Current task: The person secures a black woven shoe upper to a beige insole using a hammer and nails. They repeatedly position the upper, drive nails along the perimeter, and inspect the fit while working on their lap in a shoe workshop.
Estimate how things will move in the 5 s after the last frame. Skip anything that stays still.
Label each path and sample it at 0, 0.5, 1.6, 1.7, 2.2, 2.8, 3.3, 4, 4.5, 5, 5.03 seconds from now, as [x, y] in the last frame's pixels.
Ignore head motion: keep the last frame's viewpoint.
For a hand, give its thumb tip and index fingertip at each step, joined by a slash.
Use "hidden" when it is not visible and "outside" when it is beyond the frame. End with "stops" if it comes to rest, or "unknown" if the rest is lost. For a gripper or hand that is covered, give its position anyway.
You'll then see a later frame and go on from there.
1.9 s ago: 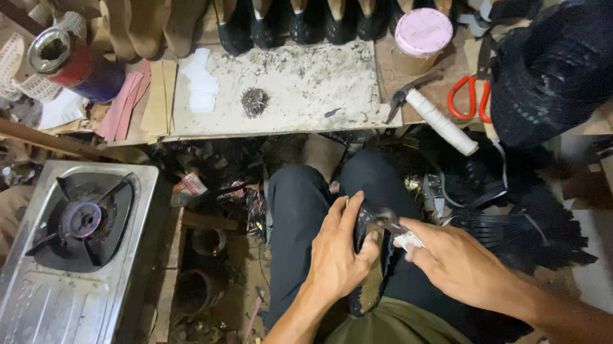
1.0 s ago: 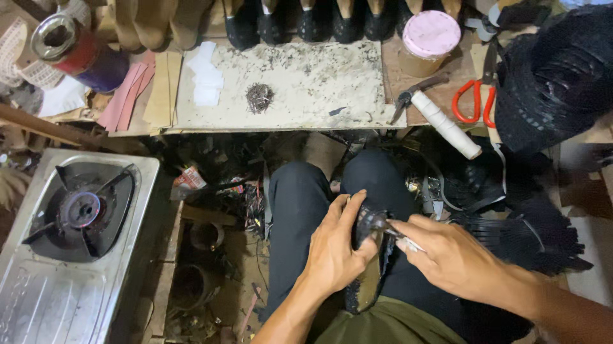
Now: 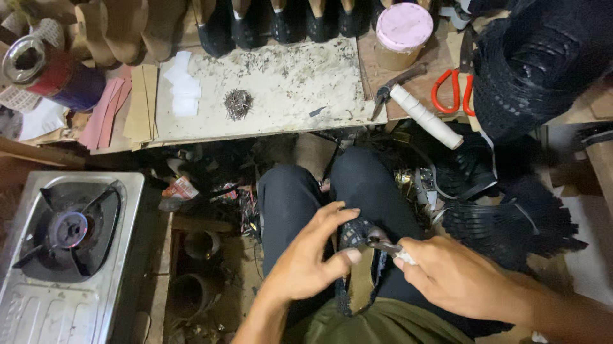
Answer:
black woven shoe on wooden last with beige insole: [361, 268] [339, 272] [371, 306] [371, 310] [364, 309] [343, 262] [349, 254] [315, 226] [372, 247] [360, 257] [360, 256]
lasting pliers with white-wrapped handles: [397, 251] [370, 275] hidden hidden hidden [413, 309] stops
left hand: [355, 253]/[352, 214] [326, 241]/[316, 223] [368, 336]/[340, 282] [368, 340]/[339, 284] [357, 342]/[335, 281] [354, 261]/[339, 201] [361, 246]/[347, 188] [303, 212]/[273, 175] [330, 282]/[323, 258] [365, 267]/[346, 214] [365, 265]/[348, 212]
right hand: [397, 266]/[409, 265] [366, 282]/[365, 277] outside/[375, 271] [386, 341]/[371, 273] [380, 334]/[368, 278] [359, 251]/[353, 227] [367, 219]/[363, 199] [383, 231]/[377, 199] [398, 218]/[401, 175] [365, 207]/[358, 176] [367, 204]/[360, 174]

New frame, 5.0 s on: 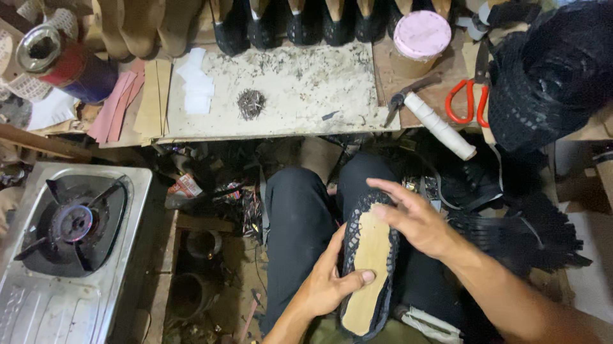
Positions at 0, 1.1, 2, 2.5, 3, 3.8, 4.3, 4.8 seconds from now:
black woven shoe on wooden last with beige insole: [370, 264] [334, 213] [330, 202] [331, 198] [335, 198] stops
hammer with white-wrapped handle: [429, 116] [429, 116] [429, 116] [429, 116] [429, 116] [423, 114] [356, 218] [327, 227]
left hand: [376, 273]/[358, 218] [294, 225]/[289, 205] [300, 213]/[290, 192] [298, 208]/[288, 189] [301, 210]/[285, 189] [297, 211]/[286, 191] [301, 214]/[288, 194] [297, 216]/[285, 191]
right hand: [378, 211]/[371, 180] [257, 97]/[256, 88] [300, 163]/[295, 154] [288, 202]/[289, 199] [283, 207]/[289, 202] [426, 126]/[436, 106] [351, 234]/[348, 204] [337, 245]/[334, 218]

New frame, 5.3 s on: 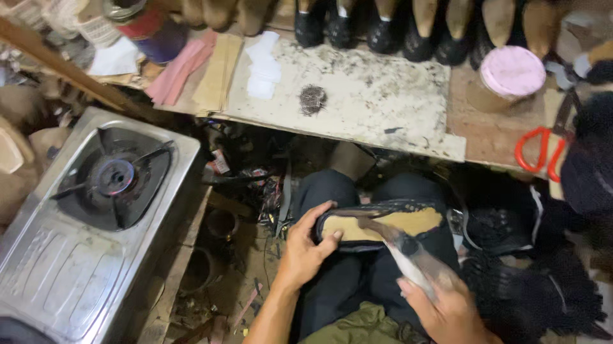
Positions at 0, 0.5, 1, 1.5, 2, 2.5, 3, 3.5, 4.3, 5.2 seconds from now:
black woven shoe on wooden last with beige insole: [381, 226] [395, 225] [380, 268] [377, 257] [381, 260] [384, 260] [388, 262] [386, 259] [387, 261] [384, 266]
hammer with white-wrapped handle: [410, 266] [441, 323] [441, 310] [441, 310] [441, 310] [441, 310] [441, 310] [441, 310] [441, 310] [451, 253]
left hand: [339, 234]/[332, 204] [400, 247]/[417, 202] [382, 246]/[376, 218] [377, 240]/[372, 219] [385, 237]/[380, 219] [388, 238]/[383, 219] [392, 236]/[387, 214] [389, 213]/[381, 191] [386, 214]/[387, 211] [388, 216]/[384, 214]
right hand: [408, 285]/[411, 253] outside/[449, 321] [433, 226]/[432, 208] [321, 107]/[323, 96] [324, 107]/[330, 108] [310, 100]/[312, 91] [344, 98]/[345, 87] [402, 198]/[401, 193] [420, 270]/[423, 257] [432, 257]/[437, 236]

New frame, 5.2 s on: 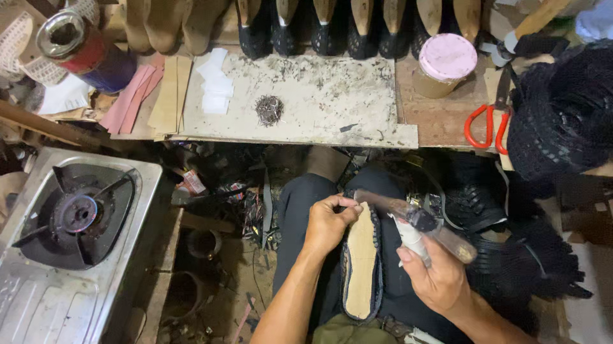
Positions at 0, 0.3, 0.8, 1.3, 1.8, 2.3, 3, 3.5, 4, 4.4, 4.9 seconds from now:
black woven shoe on wooden last with beige insole: [361, 260] [361, 259] [362, 257] [363, 258] [361, 257] [362, 257] [362, 255] [359, 258] [367, 273] [367, 276] [364, 279]
hammer with white-wrapped handle: [413, 237] [421, 236] [418, 238] [389, 213] [394, 198] [396, 206] [422, 170] [441, 142] stops
left hand: [358, 210]/[355, 209] [363, 220]/[355, 202] [366, 223]/[348, 189] [365, 223]/[346, 190] [366, 222]/[358, 204] [366, 224]/[347, 186] [365, 224]/[345, 188] [353, 224]/[328, 188] [363, 242]/[339, 203] [364, 246]/[339, 205] [358, 248]/[332, 207]
right hand: [399, 244]/[402, 223] [408, 248]/[411, 231] [409, 252]/[413, 237] [399, 236]/[397, 216] [400, 223]/[402, 189] [406, 237]/[408, 205] [423, 190]/[422, 163] [405, 205]/[409, 189] [387, 264]/[394, 262] [393, 259]/[399, 261] [405, 244]/[412, 245]

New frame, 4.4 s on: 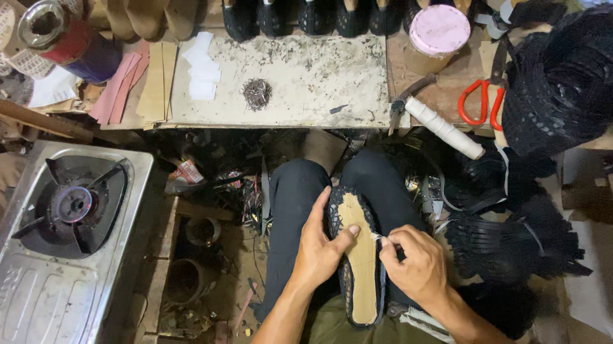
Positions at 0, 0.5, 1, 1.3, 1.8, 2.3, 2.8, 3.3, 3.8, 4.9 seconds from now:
left hand: [354, 227]/[330, 188] [349, 229]/[323, 190] [355, 230]/[329, 189] [352, 233]/[328, 191] [359, 257]/[329, 217] [334, 243]/[329, 245] [324, 225]/[322, 229] [326, 228]/[317, 228] [327, 228]/[311, 222] [312, 202]/[306, 203]
right hand: [385, 239]/[391, 241] [396, 224]/[403, 225] [381, 239]/[387, 240] [385, 235]/[392, 234] [369, 219]/[367, 192] [372, 218]/[374, 190] [366, 219]/[368, 191] [356, 223]/[356, 195] [354, 225]/[354, 197] [350, 224]/[348, 193]

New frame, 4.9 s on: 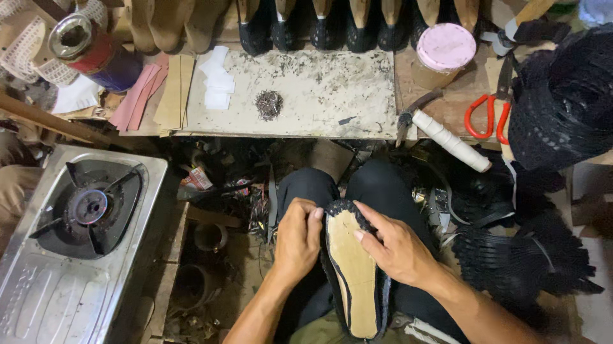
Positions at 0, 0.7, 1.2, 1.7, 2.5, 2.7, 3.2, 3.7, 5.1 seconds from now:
black woven shoe on wooden last with beige insole: [356, 269] [352, 271] [354, 270] [360, 271] [363, 271] [361, 272] [367, 271] [370, 272] [383, 283]
left hand: [320, 210]/[315, 211] [315, 201]/[315, 204] [344, 231]/[337, 201] [352, 230]/[344, 200] [357, 232]/[350, 200] [355, 232]/[347, 200] [361, 235]/[353, 201] [369, 239]/[360, 204] [377, 255]/[377, 216]
right hand: [357, 232]/[356, 202] [354, 236]/[353, 206] [364, 239]/[366, 218] [379, 243]/[385, 238] [381, 229]/[386, 228] [381, 224]/[383, 222] [381, 216]/[385, 215] [386, 204]/[391, 206] [421, 173]/[427, 161]

